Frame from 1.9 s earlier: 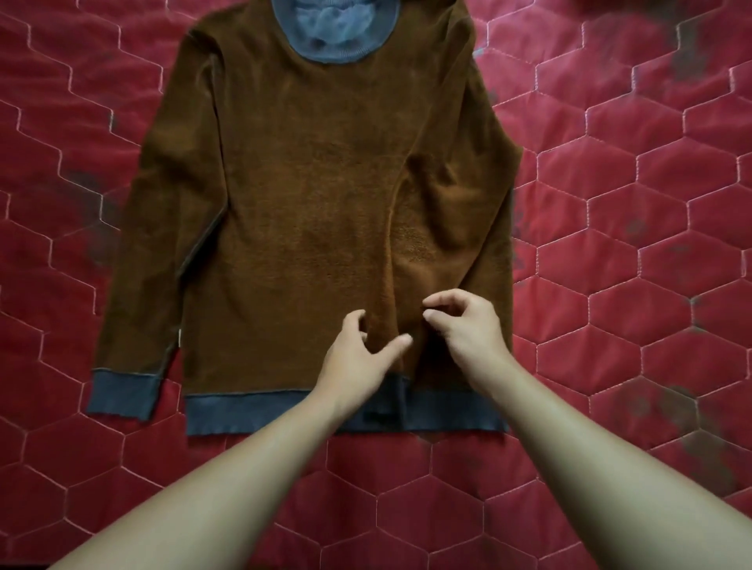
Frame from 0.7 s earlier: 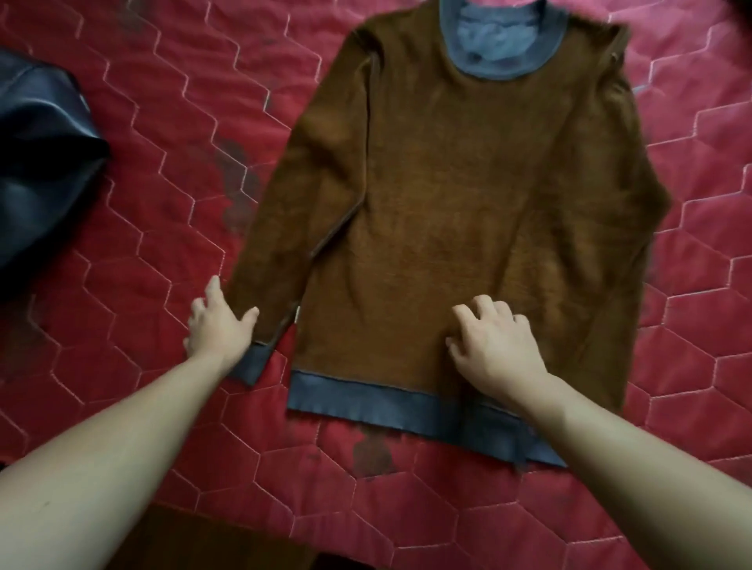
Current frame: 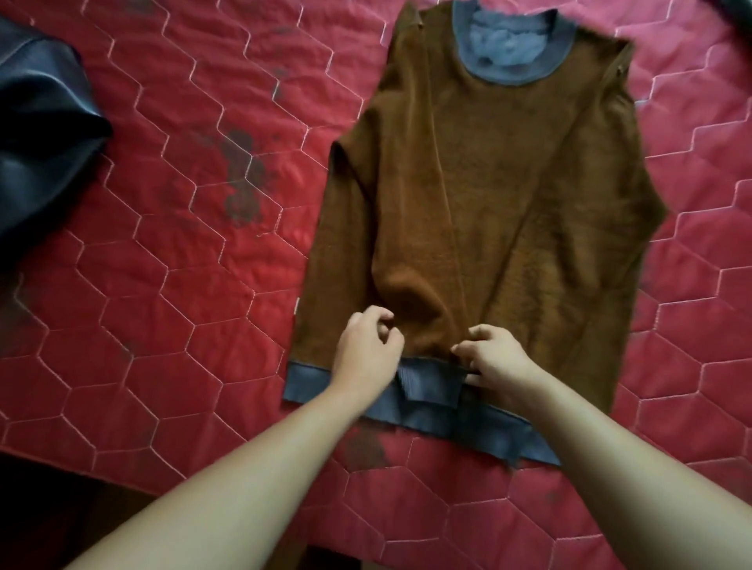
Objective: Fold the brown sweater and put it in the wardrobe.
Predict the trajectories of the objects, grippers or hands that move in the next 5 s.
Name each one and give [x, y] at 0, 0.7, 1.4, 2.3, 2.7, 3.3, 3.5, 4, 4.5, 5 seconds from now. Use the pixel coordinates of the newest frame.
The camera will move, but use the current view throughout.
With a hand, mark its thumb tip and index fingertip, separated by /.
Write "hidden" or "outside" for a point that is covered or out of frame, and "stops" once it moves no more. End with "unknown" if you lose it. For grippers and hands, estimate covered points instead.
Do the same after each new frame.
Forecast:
brown sweater with blue trim: [476, 241] [483, 228] [480, 221] [472, 235] [472, 228] [472, 227] [472, 229] [481, 225] [477, 228] [485, 218]
left hand: [394, 328]/[393, 314] [382, 145]/[386, 125] [370, 226]/[359, 207] [409, 148]/[397, 101] [417, 117]/[390, 73] [403, 411]/[409, 357] [387, 408]/[404, 365] [376, 372]/[392, 351] [363, 392]/[380, 368] [380, 361]/[396, 347]
right hand: [453, 350]/[456, 337] [460, 377]/[453, 367] [429, 364]/[429, 356] [550, 154]/[577, 125] [546, 130]/[584, 92] [474, 414]/[488, 365] [476, 448]/[485, 385] [535, 402]/[522, 381] [519, 425]/[502, 399] [543, 401]/[537, 378]

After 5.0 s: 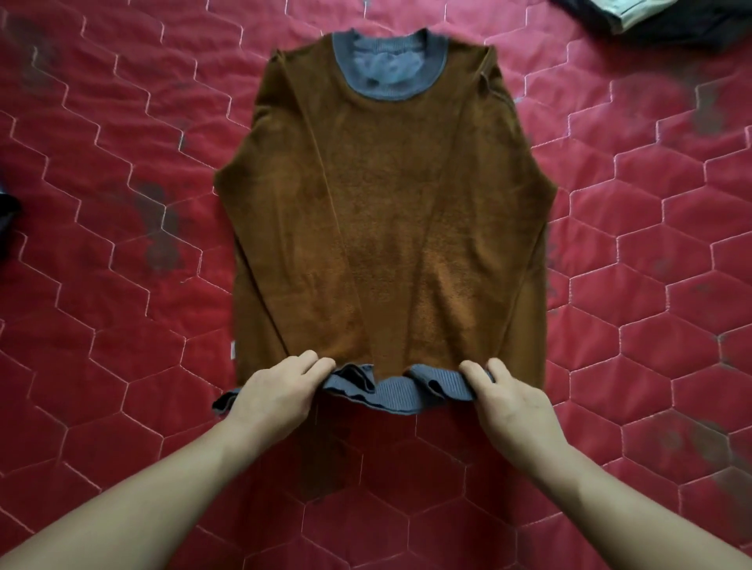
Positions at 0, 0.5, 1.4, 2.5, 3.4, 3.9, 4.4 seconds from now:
brown sweater with blue trim: [388, 229] [402, 128] [390, 290] [387, 332] [389, 325] [389, 309] [389, 316]
left hand: [313, 384]/[327, 367] [292, 42]/outside [314, 398]/[329, 347] [333, 288]/[339, 268] [324, 256]/[326, 252] [363, 281]/[366, 239] [317, 329]/[309, 289]
right hand: [473, 393]/[466, 371] [513, 38]/outside [463, 392]/[447, 362] [462, 283]/[460, 264] [464, 251]/[466, 243] [398, 298]/[398, 255] [440, 329]/[452, 286]

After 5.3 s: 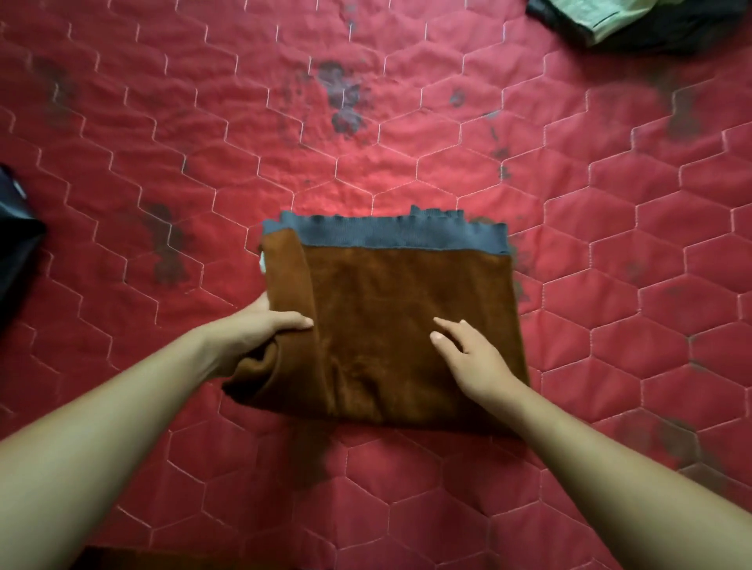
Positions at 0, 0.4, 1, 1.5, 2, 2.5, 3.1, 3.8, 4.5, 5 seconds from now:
brown sweater with blue trim: [388, 323] [468, 334] [441, 340] [386, 321] [387, 319] [386, 309] [388, 306] [384, 321] [55, 418] hidden
left hand: [314, 326]/[309, 294] [481, 352]/[454, 303] [369, 363]/[368, 312] [315, 315]/[278, 300] [304, 313]/[295, 288] [350, 313]/[334, 273] [367, 338]/[356, 298] [317, 321]/[319, 324] outside unknown
right hand: [434, 331]/[433, 316] [564, 332]/[543, 342] [469, 365]/[483, 355] [439, 279]/[476, 262] [446, 257]/[445, 246] [394, 280]/[396, 240] [386, 322]/[387, 278] [431, 284]/[437, 283] [307, 334]/[369, 238] unknown

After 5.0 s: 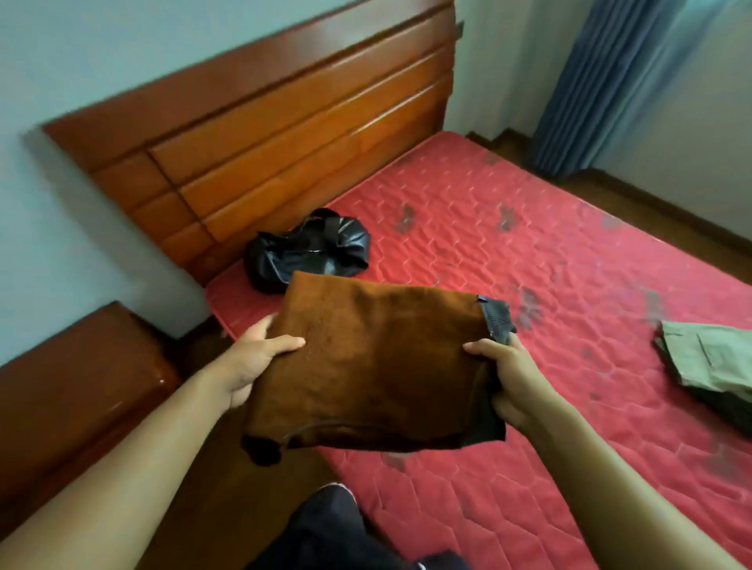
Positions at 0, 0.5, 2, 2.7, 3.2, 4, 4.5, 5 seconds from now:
brown sweater with blue trim: [382, 364] [153, 423] outside outside outside hidden hidden outside
left hand: [305, 341]/[298, 319] [23, 459]/[2, 436] outside outside unknown
right hand: [460, 350]/[469, 331] [219, 352]/[232, 323] outside outside outside unknown

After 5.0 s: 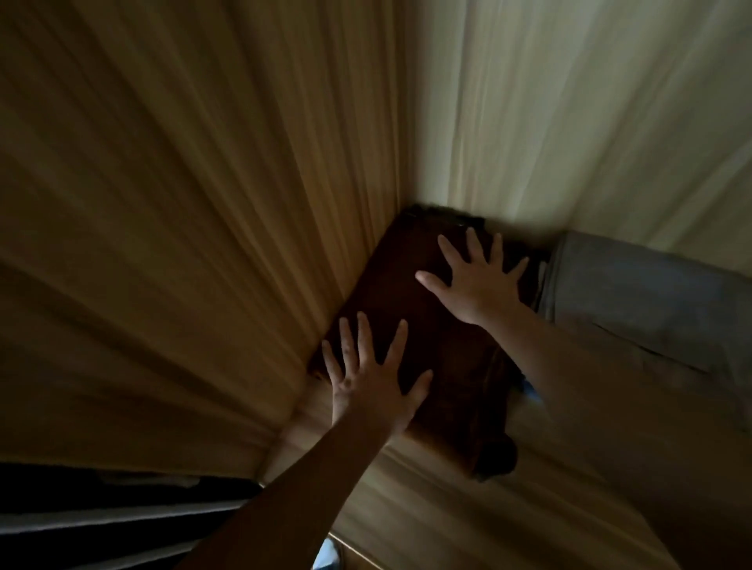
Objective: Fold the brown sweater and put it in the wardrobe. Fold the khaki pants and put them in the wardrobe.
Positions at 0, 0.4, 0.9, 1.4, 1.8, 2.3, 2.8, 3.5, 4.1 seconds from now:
left hand: [431, 367]/[403, 314] [431, 358]/[404, 312] [398, 440]/[383, 396] outside/[321, 518] outside outside outside outside outside
right hand: [420, 272]/[442, 237] [422, 265]/[443, 233] [452, 436]/[455, 376] outside/[467, 539] outside outside outside outside outside

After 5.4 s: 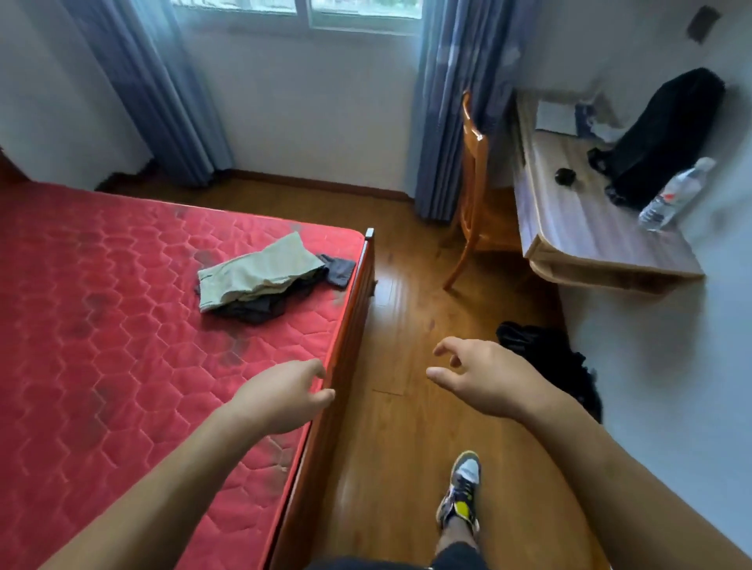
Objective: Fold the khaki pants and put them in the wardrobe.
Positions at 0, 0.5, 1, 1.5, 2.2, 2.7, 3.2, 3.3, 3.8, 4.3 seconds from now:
khaki pants: [261, 271] [261, 271] [261, 271] [261, 271] [265, 277] [249, 241] [210, 181] [194, 159] [64, 41] [37, 40]
left hand: [334, 388]/[324, 374] [322, 282]/[306, 284] [251, 245]/[238, 251] [235, 235]/[227, 245] [250, 293]/[238, 296] [220, 245]/[218, 255] [190, 193]/[188, 191] [167, 174]/[168, 173] outside outside
right hand: [424, 367]/[432, 349] [373, 228]/[376, 227] [287, 199]/[287, 199] [243, 199]/[243, 200] [237, 273]/[231, 257] [243, 258]/[232, 258] [183, 184]/[182, 181] [165, 157]/[171, 157] outside outside

